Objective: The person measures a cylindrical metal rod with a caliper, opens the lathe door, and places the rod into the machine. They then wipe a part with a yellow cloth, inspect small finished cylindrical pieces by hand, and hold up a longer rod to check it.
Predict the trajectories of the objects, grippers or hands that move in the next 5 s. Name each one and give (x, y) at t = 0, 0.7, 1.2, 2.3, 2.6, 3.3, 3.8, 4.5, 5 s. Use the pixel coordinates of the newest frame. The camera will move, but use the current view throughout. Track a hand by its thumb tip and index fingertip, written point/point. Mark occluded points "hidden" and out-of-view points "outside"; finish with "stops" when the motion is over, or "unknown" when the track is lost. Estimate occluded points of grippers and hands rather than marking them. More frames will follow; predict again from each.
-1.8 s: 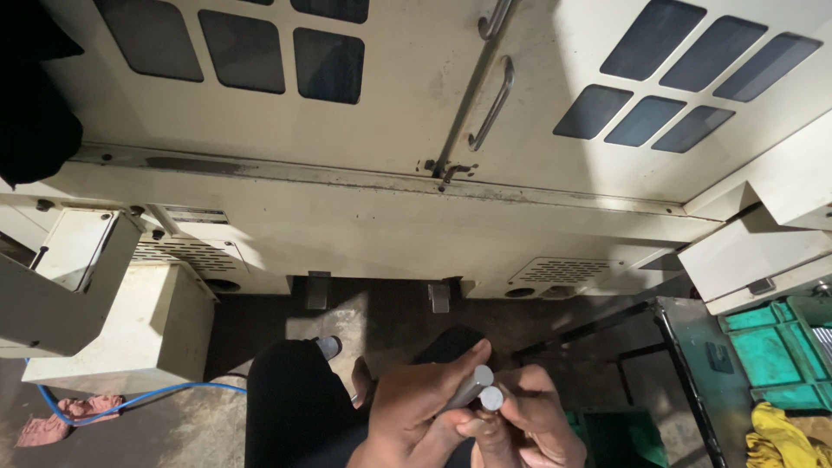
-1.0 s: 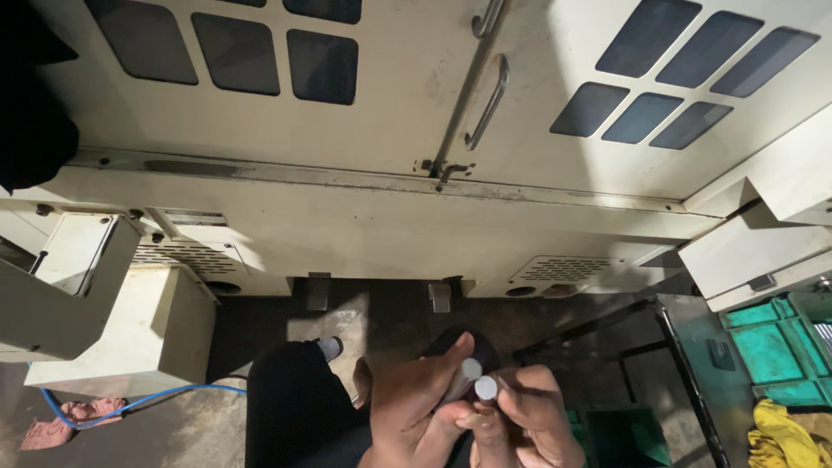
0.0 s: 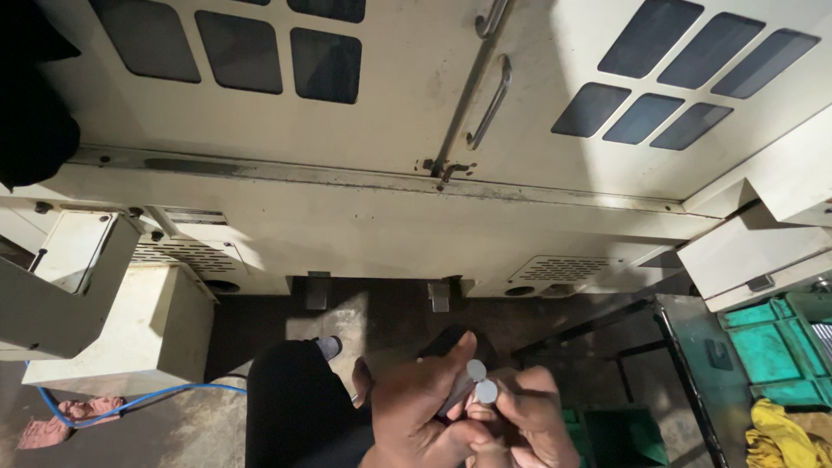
shiny steel rod: (464, 386) (469, 377) (463, 373) (472, 384) (474, 373) (483, 393) (491, 390) (481, 379) (473, 368)
gray steel rod: (485, 396) (490, 386) (485, 379) (494, 394) (495, 382) (511, 403) (596, 413) (557, 427) (542, 424)
left hand: (487, 430)/(468, 338) (493, 411)/(469, 329) (489, 401)/(458, 326) (474, 402)/(479, 353) (477, 390)/(479, 345) (485, 404)/(477, 357) (487, 403)/(499, 357) (483, 388)/(489, 346) (480, 377)/(478, 335)
right hand: (501, 417)/(506, 395) (476, 409)/(497, 387) (476, 399)/(499, 378) (488, 401)/(503, 391) (486, 392)/(503, 383) (497, 414)/(505, 386) (542, 409)/(561, 353) (492, 378)/(516, 363) (489, 364)/(511, 354)

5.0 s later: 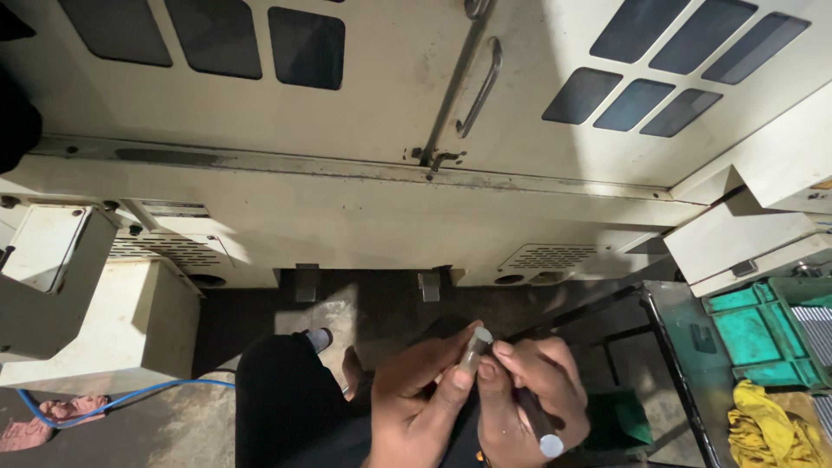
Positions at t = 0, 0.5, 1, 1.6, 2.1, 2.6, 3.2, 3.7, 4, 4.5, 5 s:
shiny steel rod: (467, 361) (462, 358) (462, 355) (459, 338) (455, 335) (440, 398) (436, 428) (405, 357) (427, 355) (425, 342) (407, 329)
gray steel rod: (536, 416) (528, 410) (523, 407) (514, 381) (524, 373) (534, 356) (539, 359) (518, 351) (521, 345) (561, 338) (580, 366)
left hand: (473, 370)/(471, 328) (474, 367)/(467, 324) (473, 365)/(466, 321) (462, 349)/(458, 317) (460, 342)/(460, 313) (427, 364)/(458, 402) (449, 435)/(454, 402) (355, 316)/(376, 314) (371, 314)/(396, 314) (378, 309)/(397, 308) (359, 307)/(380, 304)
right hand: (482, 357)/(504, 347) (476, 351)/(498, 336) (476, 350)/(494, 332) (475, 336)/(491, 315) (474, 336)/(491, 313) (573, 360)/(519, 332) (565, 365)/(531, 342) (553, 308)/(532, 296) (554, 308)/(539, 294) (616, 337)/(605, 312) (643, 386)/(630, 358)

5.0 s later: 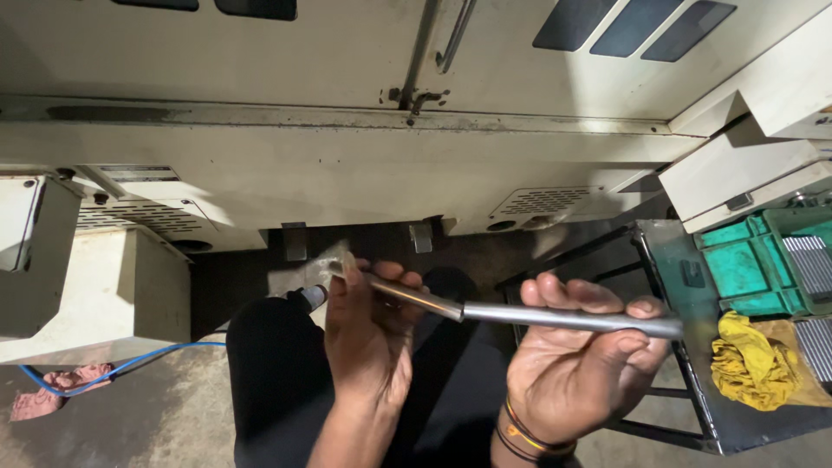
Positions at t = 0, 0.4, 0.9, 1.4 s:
shiny steel rod: (395, 290) (373, 285) (372, 275) (373, 275)
gray steel rod: (572, 320) (544, 297) (533, 277) (535, 284)
left hand: (343, 271)/(365, 266) (320, 273)/(338, 261) (323, 269)/(335, 253) (326, 265)/(340, 253)
right hand: (636, 338)/(624, 309) (537, 300)/(558, 267) (460, 283)/(491, 267) (457, 289)/(494, 272)

